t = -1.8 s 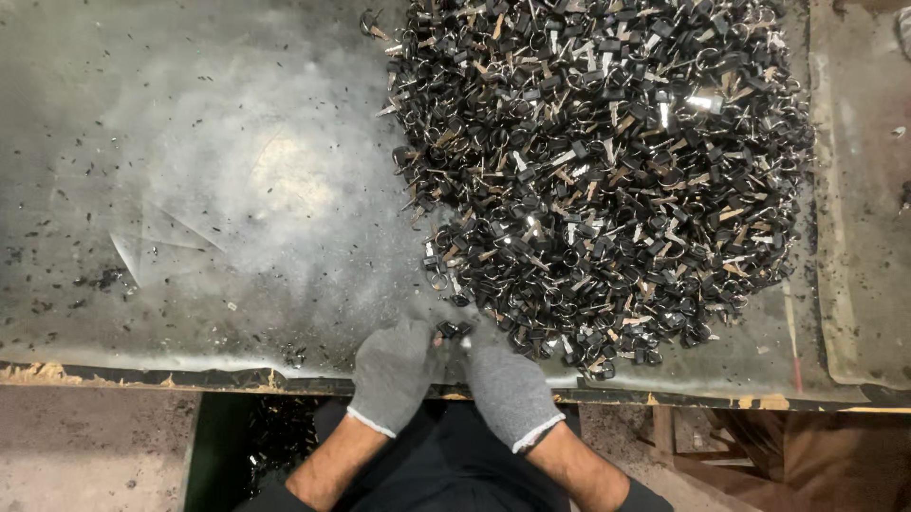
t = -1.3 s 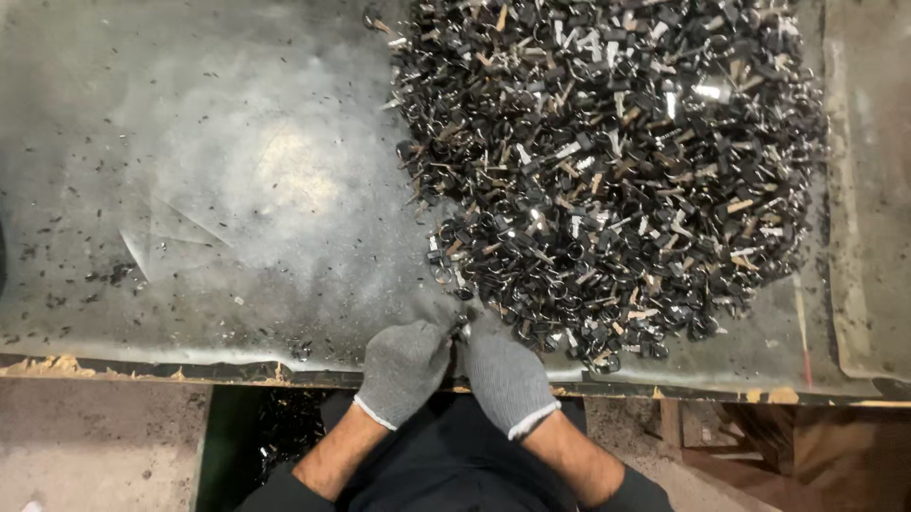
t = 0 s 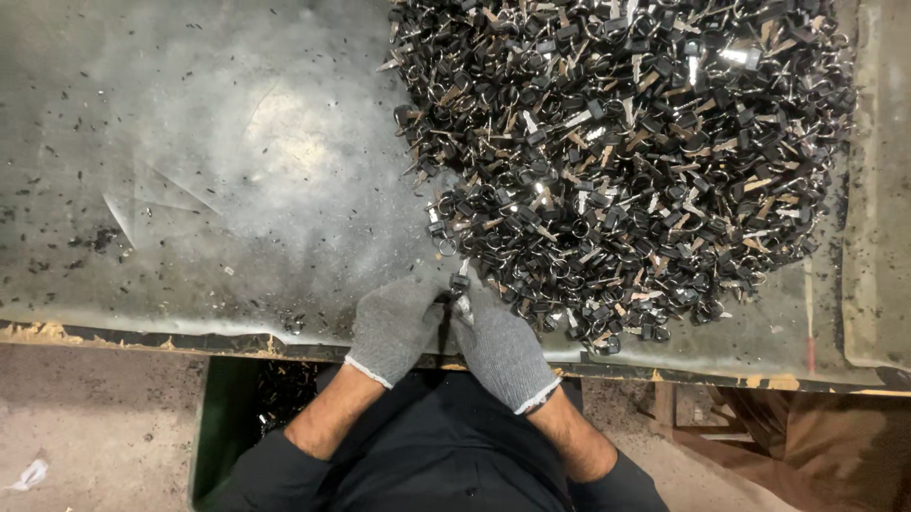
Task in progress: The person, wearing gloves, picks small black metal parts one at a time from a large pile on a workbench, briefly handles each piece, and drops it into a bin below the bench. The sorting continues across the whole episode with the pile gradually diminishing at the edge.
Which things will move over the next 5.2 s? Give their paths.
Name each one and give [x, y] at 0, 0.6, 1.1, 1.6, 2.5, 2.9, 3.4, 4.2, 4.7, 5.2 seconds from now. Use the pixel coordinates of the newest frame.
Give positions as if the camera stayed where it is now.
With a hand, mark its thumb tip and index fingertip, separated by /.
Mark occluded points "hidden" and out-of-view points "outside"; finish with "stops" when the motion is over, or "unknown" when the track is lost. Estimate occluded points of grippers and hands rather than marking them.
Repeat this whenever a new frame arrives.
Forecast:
black-headed keys on a ring: hidden hidden hidden hidden [463, 305] [473, 305] [458, 289] [455, 283] stops
left hand: [438, 307]/[442, 289] [441, 315]/[445, 303] [431, 309]/[442, 286] [435, 321]/[426, 321] [449, 307]/[469, 283] [456, 315]/[450, 284] [434, 304]/[441, 291] [435, 308]/[440, 285] [439, 311]/[449, 271] [432, 311]/[446, 295]
right hand: [453, 326]/[472, 273] [473, 321]/[482, 303] [448, 325]/[459, 314] [465, 324]/[475, 309] [443, 364]/[455, 347] [472, 348]/[487, 334] [453, 322]/[470, 314] [466, 316]/[471, 291] [464, 318]/[474, 266] [449, 321]/[456, 296]

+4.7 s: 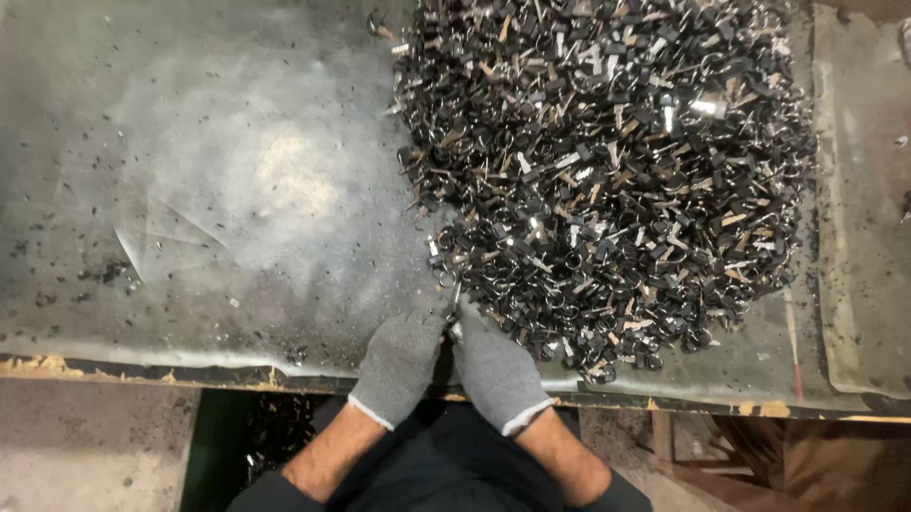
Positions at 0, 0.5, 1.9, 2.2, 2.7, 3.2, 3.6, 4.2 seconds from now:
black-headed keys on a ring: [453, 311] [455, 310] [416, 345] hidden hidden hidden hidden hidden
black-headed keys on a ring: [436, 257] [436, 257] [436, 257] [441, 265] [464, 325] [451, 322] [454, 314] [447, 316]
left hand: [436, 342]/[446, 301] [429, 342]/[444, 325] [401, 365]/[388, 354] [430, 267]/[452, 247] [447, 327]/[449, 312] [430, 337]/[442, 312] [434, 331]/[442, 312] [434, 332]/[431, 296]
right hand: [461, 348]/[470, 296] [446, 351]/[454, 326] [454, 349]/[468, 308] [448, 354]/[455, 311] [470, 352]/[480, 338] [452, 352]/[466, 345] [474, 342]/[474, 335] [459, 339]/[471, 325]

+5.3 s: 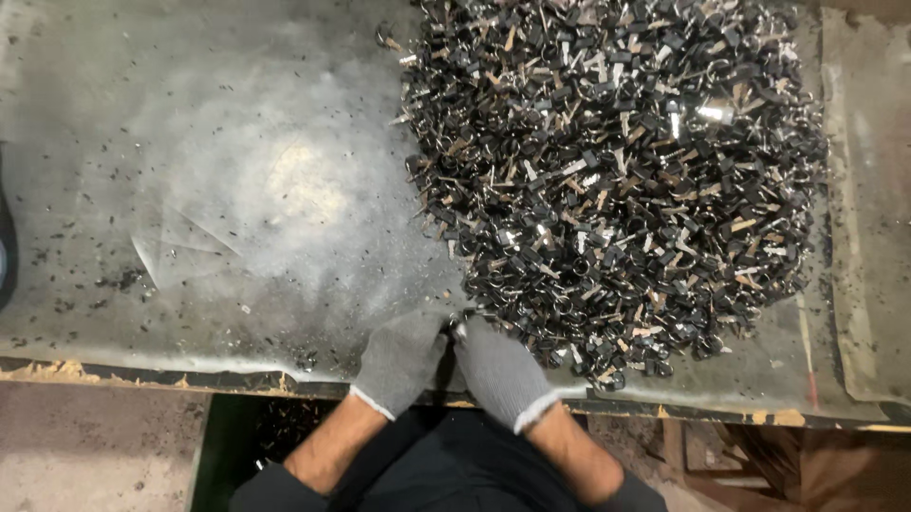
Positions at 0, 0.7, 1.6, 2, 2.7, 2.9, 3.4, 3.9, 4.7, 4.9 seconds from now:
left hand: [440, 335]/[450, 313] [441, 347]/[446, 334] [434, 339]/[443, 318] [446, 347]/[439, 341] [452, 339]/[437, 353] [457, 332]/[471, 317] [442, 334]/[457, 309] [444, 342]/[458, 319] [444, 354]/[438, 347] [445, 352]/[437, 358]
right hand: [464, 355]/[477, 352] [477, 353]/[490, 350] [451, 355]/[460, 342] [484, 361]/[477, 311] [476, 367]/[479, 310] [454, 387]/[474, 366] [463, 357]/[477, 347] [480, 347]/[486, 338] [480, 374]/[499, 339] [480, 363]/[491, 352]

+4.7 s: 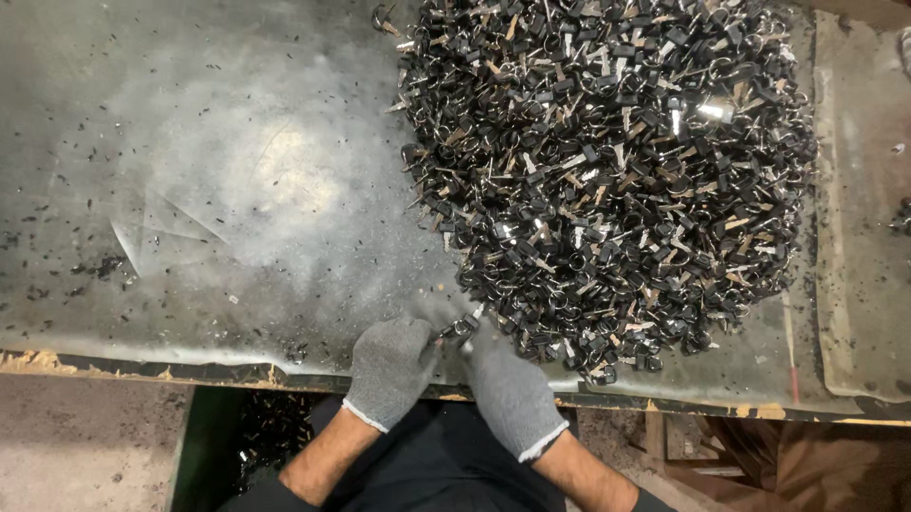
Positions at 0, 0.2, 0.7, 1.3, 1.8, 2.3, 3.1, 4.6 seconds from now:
black-headed keys on a ring: [461, 326] [461, 324] [435, 337] hidden hidden hidden hidden hidden
black-headed keys on a ring: hidden hidden hidden [445, 258] [459, 312] [456, 312] [448, 311] [449, 324]
left hand: [435, 347]/[429, 340] [436, 345]/[428, 351] [420, 362]/[403, 350] [437, 270]/[444, 243] [425, 340]/[436, 318] [431, 338]/[442, 313] [429, 342]/[432, 336] [434, 349]/[429, 351]
right hand: [471, 366]/[490, 332] [471, 356]/[482, 345] [460, 357]/[466, 313] [455, 373]/[470, 319] [457, 355]/[470, 326] [473, 344]/[470, 328] [466, 334]/[470, 279] [457, 355]/[462, 298]

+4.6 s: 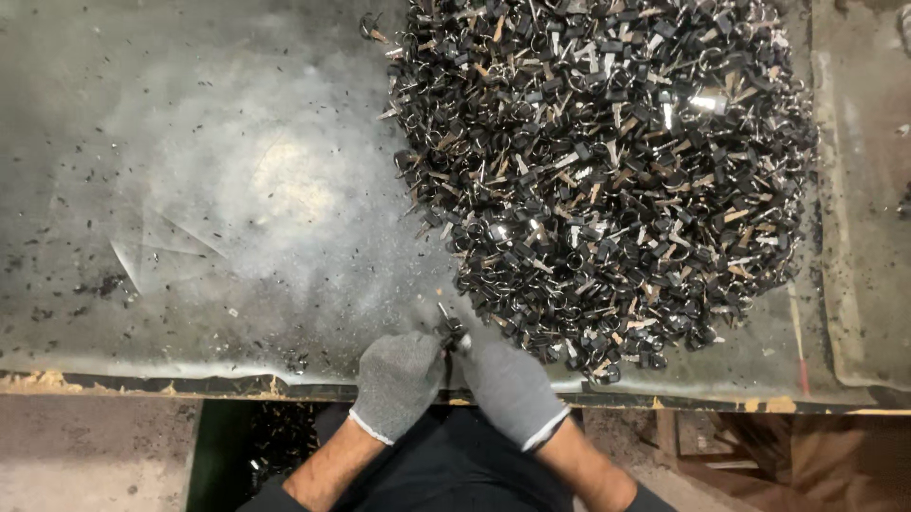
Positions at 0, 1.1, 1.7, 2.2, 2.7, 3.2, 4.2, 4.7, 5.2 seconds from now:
black-headed keys on a ring: [451, 327] [460, 315] [452, 312] [450, 305] [459, 331] [456, 323] hidden hidden hidden
left hand: [438, 353]/[432, 355] [438, 341]/[440, 327] [431, 336]/[437, 316] [435, 336]/[443, 321] [439, 344]/[433, 337] [442, 345]/[437, 348] [436, 323]/[438, 300] [433, 331]/[441, 306] [441, 340]/[443, 304]
right hand: [460, 358]/[464, 301] [462, 346]/[476, 332] [458, 347]/[469, 341] [473, 350]/[473, 320] [479, 358]/[488, 328] [465, 340]/[483, 336] [464, 356]/[472, 318] [458, 351]/[467, 325] [466, 342]/[475, 323]

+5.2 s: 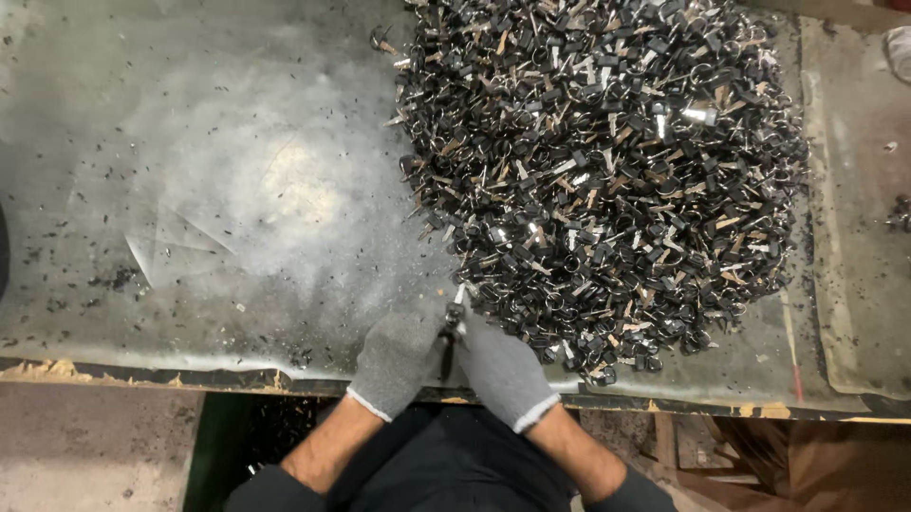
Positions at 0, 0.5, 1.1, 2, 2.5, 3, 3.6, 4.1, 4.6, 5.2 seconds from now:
left hand: [440, 343]/[443, 307] [449, 330]/[454, 314] [435, 338]/[439, 327] [437, 324]/[452, 300] [431, 338]/[448, 312] [437, 344]/[430, 337] [435, 343]/[428, 347] [474, 308]/[482, 289] [436, 341]/[433, 308] [435, 341]/[442, 325]
right hand: [464, 347]/[474, 328] [469, 350]/[487, 351] [471, 348]/[476, 343] [463, 336]/[474, 336] [466, 354]/[467, 335] [471, 360]/[482, 325] [455, 353]/[465, 342] [459, 385]/[473, 365] [466, 362]/[477, 318] [473, 344]/[483, 341]

